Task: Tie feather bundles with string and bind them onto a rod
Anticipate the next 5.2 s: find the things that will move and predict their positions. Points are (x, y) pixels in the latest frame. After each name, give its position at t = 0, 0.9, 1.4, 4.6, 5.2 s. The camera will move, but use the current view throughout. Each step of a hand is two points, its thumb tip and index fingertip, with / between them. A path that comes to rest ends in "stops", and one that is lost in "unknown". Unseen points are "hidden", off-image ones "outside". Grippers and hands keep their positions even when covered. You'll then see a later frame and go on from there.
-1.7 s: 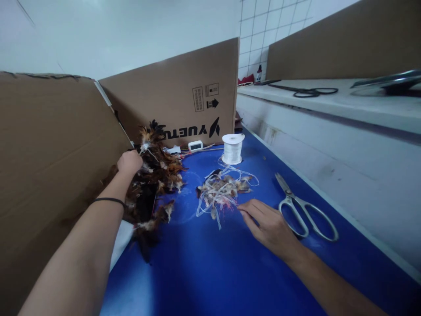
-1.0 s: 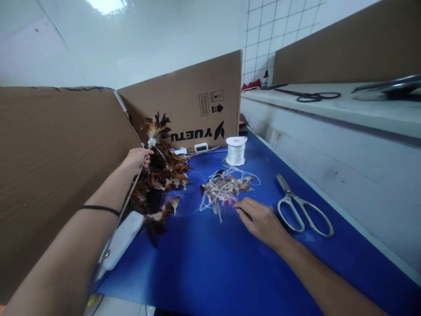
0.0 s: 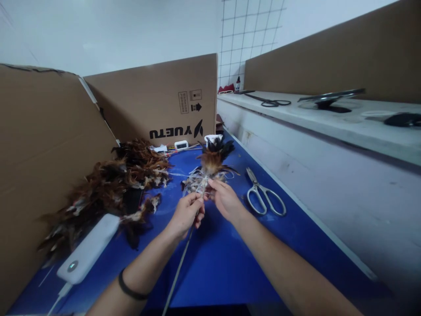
thin rod with feather head: (203, 188) (207, 195) (186, 188) (175, 185) (186, 191)
white binding string: (179, 176) (175, 184) (203, 189) (226, 209) (259, 226)
left hand: (207, 199)/(206, 201) (206, 191)/(211, 199) (187, 184)/(192, 188) (175, 182)/(181, 184) (190, 188)/(191, 195)
right hand: (210, 180)/(207, 184) (202, 198)/(197, 200) (215, 190)/(216, 197) (245, 210)/(238, 190) (195, 191)/(194, 196)

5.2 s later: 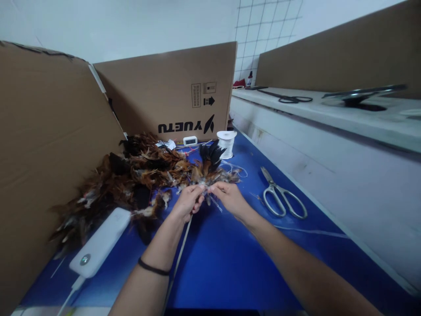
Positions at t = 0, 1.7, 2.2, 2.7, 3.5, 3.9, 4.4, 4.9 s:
thin rod with feather head: (201, 188) (204, 191) (205, 192) (204, 191) (203, 189) (206, 189) (208, 191) (210, 192)
white binding string: (283, 228) (257, 199) stops
brown feather bundle: (143, 220) (144, 228) (149, 218) (210, 202) (240, 215) (234, 193) (215, 178) (214, 179)
right hand: (211, 188)/(210, 193) (140, 230)/(145, 224) (157, 219)/(156, 221) (208, 201)/(204, 202) (216, 222)/(216, 225) (231, 199)/(222, 199) (218, 187)/(213, 188) (216, 187)/(216, 190)

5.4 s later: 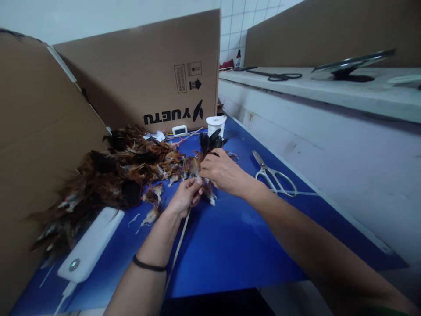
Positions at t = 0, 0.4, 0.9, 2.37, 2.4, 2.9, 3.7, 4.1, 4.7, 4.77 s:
small brown feather tuft: (210, 196) (210, 196) (209, 191) hidden hidden hidden (207, 204) stops
brown feather bundle: hidden hidden hidden hidden hidden (127, 172) (244, 230) (232, 214) (206, 171) (206, 171)
left hand: (205, 179)/(202, 188) (200, 177)/(198, 186) (197, 175)/(194, 184) (199, 180)/(199, 190) (199, 180)/(199, 190) unknown
right hand: (204, 175)/(205, 178) (212, 188)/(213, 189) (210, 196)/(217, 201) (148, 218)/(146, 217) (145, 213)/(144, 212) (140, 173)/(137, 172) (237, 214)/(231, 210) (228, 212)/(227, 216) (201, 178)/(205, 179) (203, 177)/(206, 178)

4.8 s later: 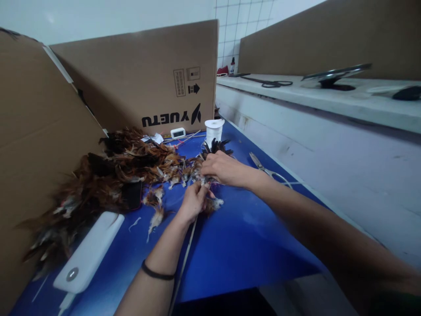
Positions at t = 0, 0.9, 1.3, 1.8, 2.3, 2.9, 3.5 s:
white binding string: (284, 183) (284, 183) (284, 183) (284, 183) (284, 183) (248, 177) (248, 177)
left hand: (211, 182)/(213, 194) (209, 182)/(206, 193) (210, 182)/(208, 193) (212, 182)/(208, 194) (204, 178)/(204, 191) (206, 178)/(208, 192) (202, 178)/(208, 190)
right hand: (205, 179)/(208, 180) (208, 184)/(208, 184) (206, 183)/(207, 183) (206, 183)/(211, 184) (217, 180)/(215, 183) (199, 174)/(205, 188) (200, 177)/(200, 187)

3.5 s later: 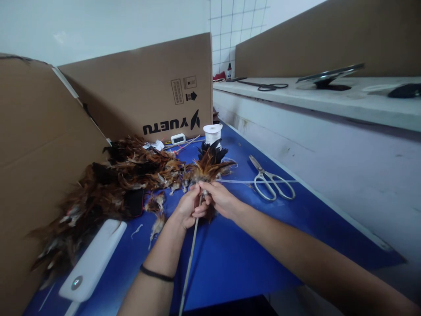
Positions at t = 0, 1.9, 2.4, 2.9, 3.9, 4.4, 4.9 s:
thin rod with feather head: (203, 187) (195, 189) (194, 189) (193, 189) (195, 185) (198, 187) (199, 188)
light brown feather bundle: hidden hidden (133, 180) (133, 171) (213, 167) (205, 172) (205, 172)
left hand: (201, 184)/(207, 195) (199, 188)/(196, 194) unknown
right hand: (199, 182)/(199, 192) (176, 194)/(173, 196) (136, 190)/(133, 189) (136, 177)/(137, 177) (206, 177)/(208, 173) (196, 182)/(204, 187) (196, 185)/(207, 186)

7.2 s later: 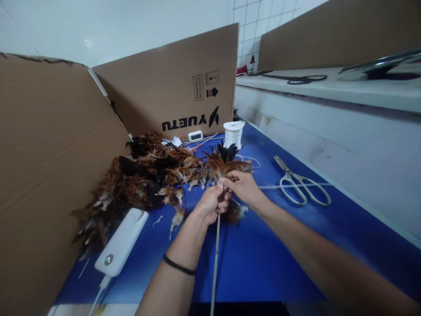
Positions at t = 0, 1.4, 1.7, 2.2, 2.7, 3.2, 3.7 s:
white binding string: (273, 187) (269, 179) (269, 179) (272, 178) (272, 180) stops
left hand: (225, 182)/(228, 191) (233, 184)/(228, 192) (230, 185)/(230, 189) (225, 182)/(228, 188) (228, 184)/(231, 192) (222, 182)/(224, 189) (224, 183)/(228, 190)
right hand: (220, 179)/(225, 183) (216, 174)/(212, 184) (219, 174)/(212, 185) (221, 173)/(213, 184) (221, 175)/(214, 187) (222, 195)/(223, 191) (223, 191)/(226, 194)

